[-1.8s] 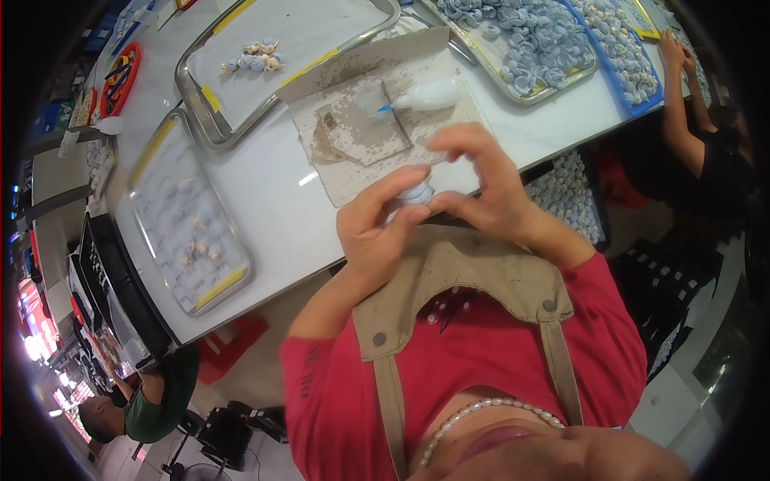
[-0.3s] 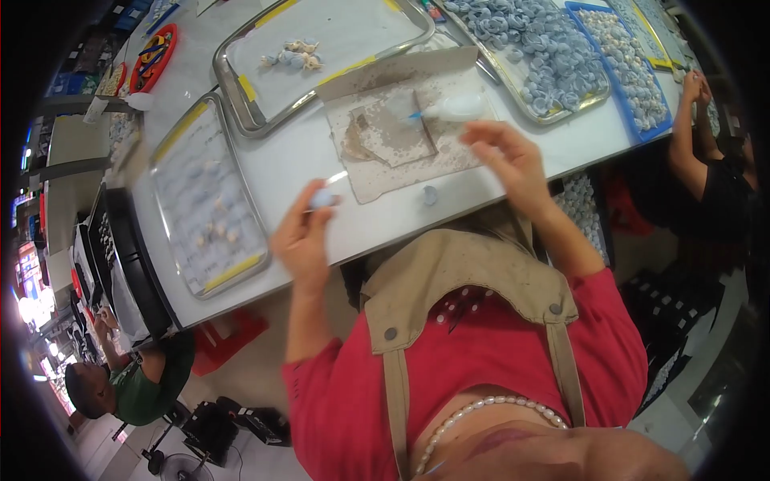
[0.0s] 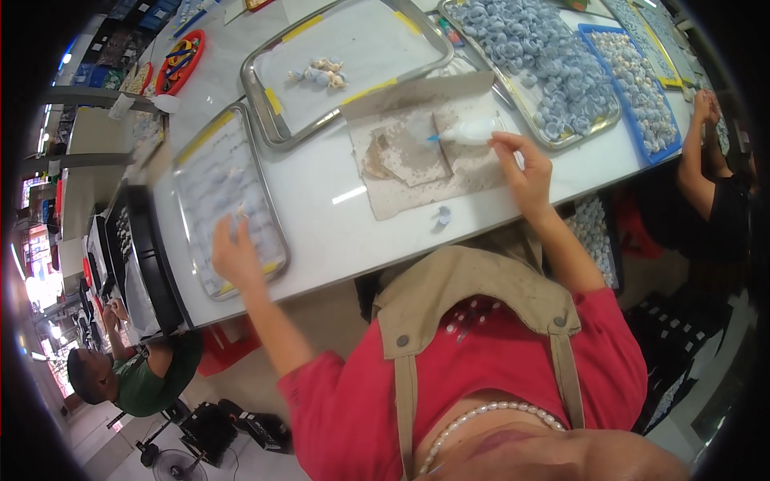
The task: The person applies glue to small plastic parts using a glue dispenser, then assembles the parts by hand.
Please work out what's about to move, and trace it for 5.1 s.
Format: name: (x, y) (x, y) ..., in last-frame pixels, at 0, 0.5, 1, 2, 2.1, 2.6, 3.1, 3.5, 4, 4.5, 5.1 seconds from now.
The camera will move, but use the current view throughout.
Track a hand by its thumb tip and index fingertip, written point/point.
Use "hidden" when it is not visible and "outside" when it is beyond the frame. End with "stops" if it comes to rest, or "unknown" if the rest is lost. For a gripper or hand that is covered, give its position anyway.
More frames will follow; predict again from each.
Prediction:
small blue and cream plastic figurine: hidden hidden hidden (331, 126) (344, 137) (389, 162) (398, 178) stops
left hand: (237, 222)/(227, 215) (447, 218)/(444, 203) (335, 90)/(341, 76) (347, 133)/(337, 111) (356, 145)/(350, 121) (398, 173)/(394, 144) (404, 188)/(403, 163) (402, 186)/(401, 161) (403, 186)/(402, 163) (401, 183)/(399, 159) (398, 183)/(397, 159)
right hand: (501, 146)/(498, 134) (505, 137)/(502, 126) (498, 137)/(497, 127) (501, 122)/(501, 108) (497, 123)/(497, 110) (490, 117)/(490, 99) (483, 129)/(483, 109) stops

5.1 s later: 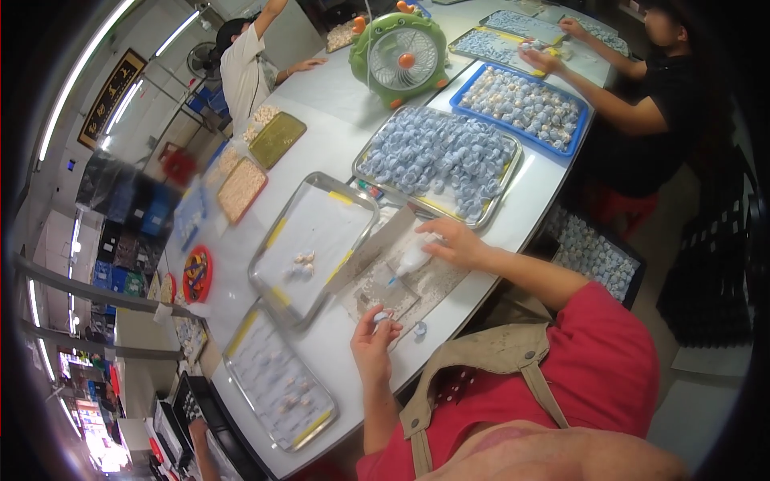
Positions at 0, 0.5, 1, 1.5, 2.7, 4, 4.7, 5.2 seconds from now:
white glue bottle with blue nozzle: (415, 256) (414, 254) (446, 276) (442, 296) (439, 294) (411, 251) stops
small blue and cream plastic figurine: (381, 317) (398, 316) (413, 319) stops
left hand: (387, 321)/(380, 305) (401, 321)/(393, 304) (419, 324)/(410, 308) (426, 326)/(413, 310) (422, 323)/(413, 310) (421, 321)/(410, 301) (420, 320)/(409, 300) (424, 325)/(411, 307)
right hand: (428, 249)/(421, 232) (425, 247)/(414, 231) (452, 284)/(450, 258) (446, 304)/(448, 279) (443, 301)/(449, 278) (434, 202)/(426, 187) (430, 311)/(415, 302) (433, 315)/(418, 302)

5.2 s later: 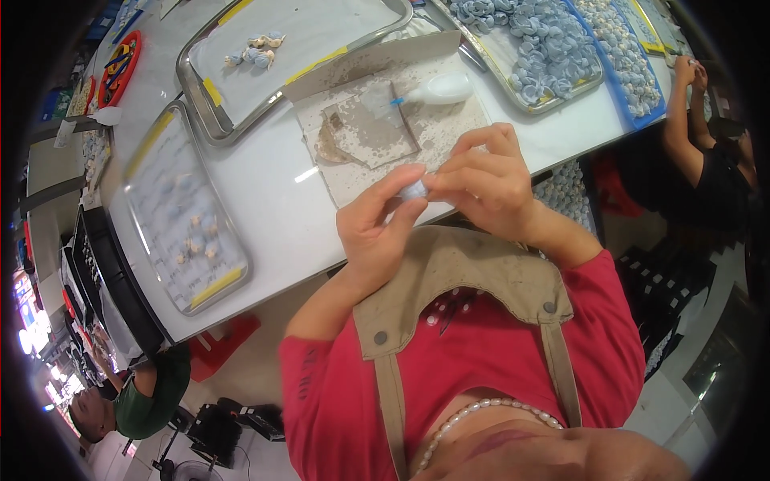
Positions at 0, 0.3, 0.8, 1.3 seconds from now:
small blue and cream plastic figurine: (411, 191) (431, 202) (434, 213) (183, 183)
small light blue plastic shell piece: (415, 189) (433, 199) (437, 211) (183, 181)
left hand: (420, 201)/(413, 167) (437, 217)/(432, 174) (430, 222)/(435, 194) (210, 183)/(203, 176)
right hand: (439, 194)/(436, 170) (446, 230)/(415, 160) (433, 240)/(409, 198) (468, 121)/(458, 108)

